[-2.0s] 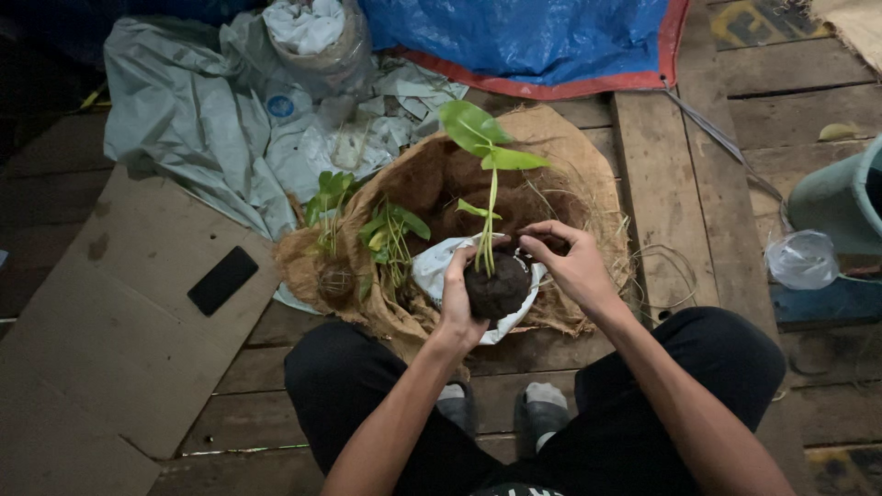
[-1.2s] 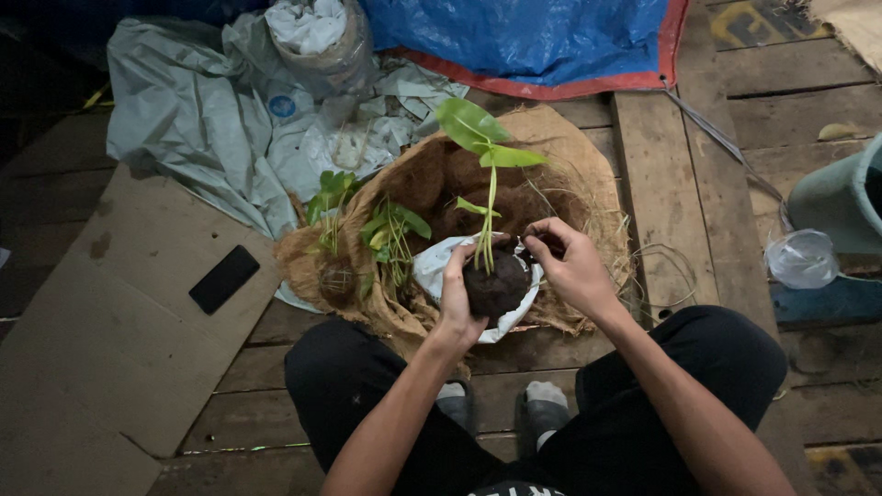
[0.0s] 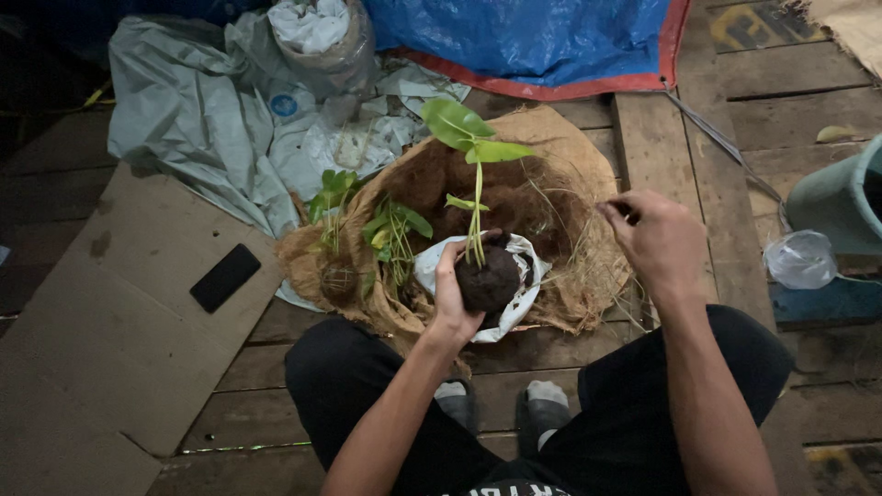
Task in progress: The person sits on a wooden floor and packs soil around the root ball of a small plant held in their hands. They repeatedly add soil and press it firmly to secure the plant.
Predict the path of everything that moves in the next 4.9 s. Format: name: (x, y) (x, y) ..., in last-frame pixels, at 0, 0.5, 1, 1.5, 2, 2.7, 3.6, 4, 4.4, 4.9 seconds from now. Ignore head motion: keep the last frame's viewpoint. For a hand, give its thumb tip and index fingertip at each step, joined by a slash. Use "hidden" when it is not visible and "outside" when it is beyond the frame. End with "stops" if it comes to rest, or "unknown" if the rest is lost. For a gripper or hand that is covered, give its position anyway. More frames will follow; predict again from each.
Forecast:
small green plant with dark soil root ball: (487, 276) (490, 275) (505, 275) (510, 278) (512, 285) (500, 285) (476, 278) (475, 276) (479, 279) (495, 263)
left hand: (462, 242)/(497, 235) (466, 241)/(501, 234) (479, 242)/(518, 238) (487, 240)/(525, 233) (490, 245)/(518, 249) (468, 243)/(511, 239) (442, 237)/(487, 229) (444, 238)/(489, 230) (448, 239)/(492, 232) (465, 223)/(511, 216)
right hand: (604, 216)/(615, 211) (585, 221)/(581, 206) (587, 221)/(591, 202) (570, 249)/(581, 236) (538, 260)/(533, 237) (535, 239)/(528, 226) (567, 244)/(548, 239) (562, 245)/(545, 239) (562, 240)/(547, 234) (564, 226)/(545, 222)

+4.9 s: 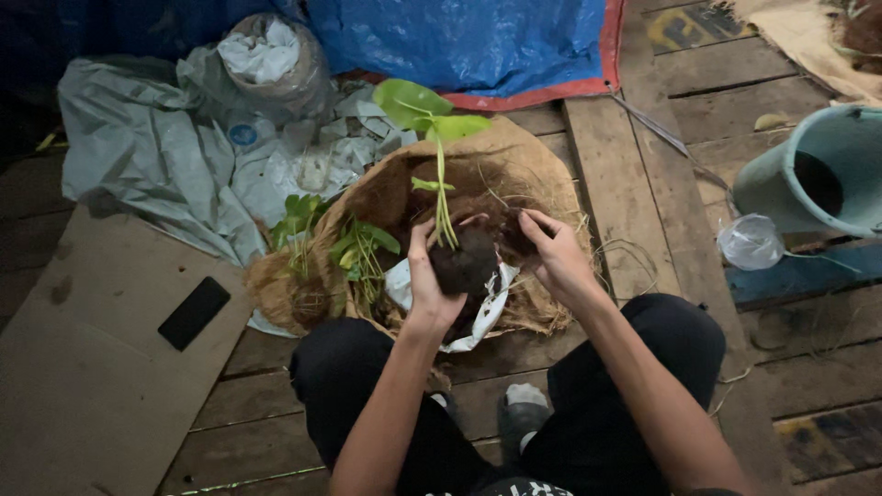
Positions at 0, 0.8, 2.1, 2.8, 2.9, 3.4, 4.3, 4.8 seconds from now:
small green plant with dark soil root ball: (462, 256) (447, 233) (463, 222) (463, 234) (464, 235) (464, 237) (450, 244) (465, 248)
small clump of dark soil: (518, 230) (505, 216) (488, 222) hidden hidden hidden hidden hidden
left hand: (430, 220)/(473, 211) (411, 206)/(444, 192) (429, 205)/(450, 196) (430, 214)/(452, 203) (430, 215)/(449, 204) (433, 218)/(452, 211) (422, 224)/(443, 218) (440, 226)/(460, 222)
right hand: (525, 216)/(508, 215) (519, 217)/(507, 196) (478, 240)/(494, 210) (479, 259)/(488, 226) (478, 260)/(487, 225) (479, 257)/(488, 224) (467, 265)/(473, 233) (484, 266)/(491, 237)

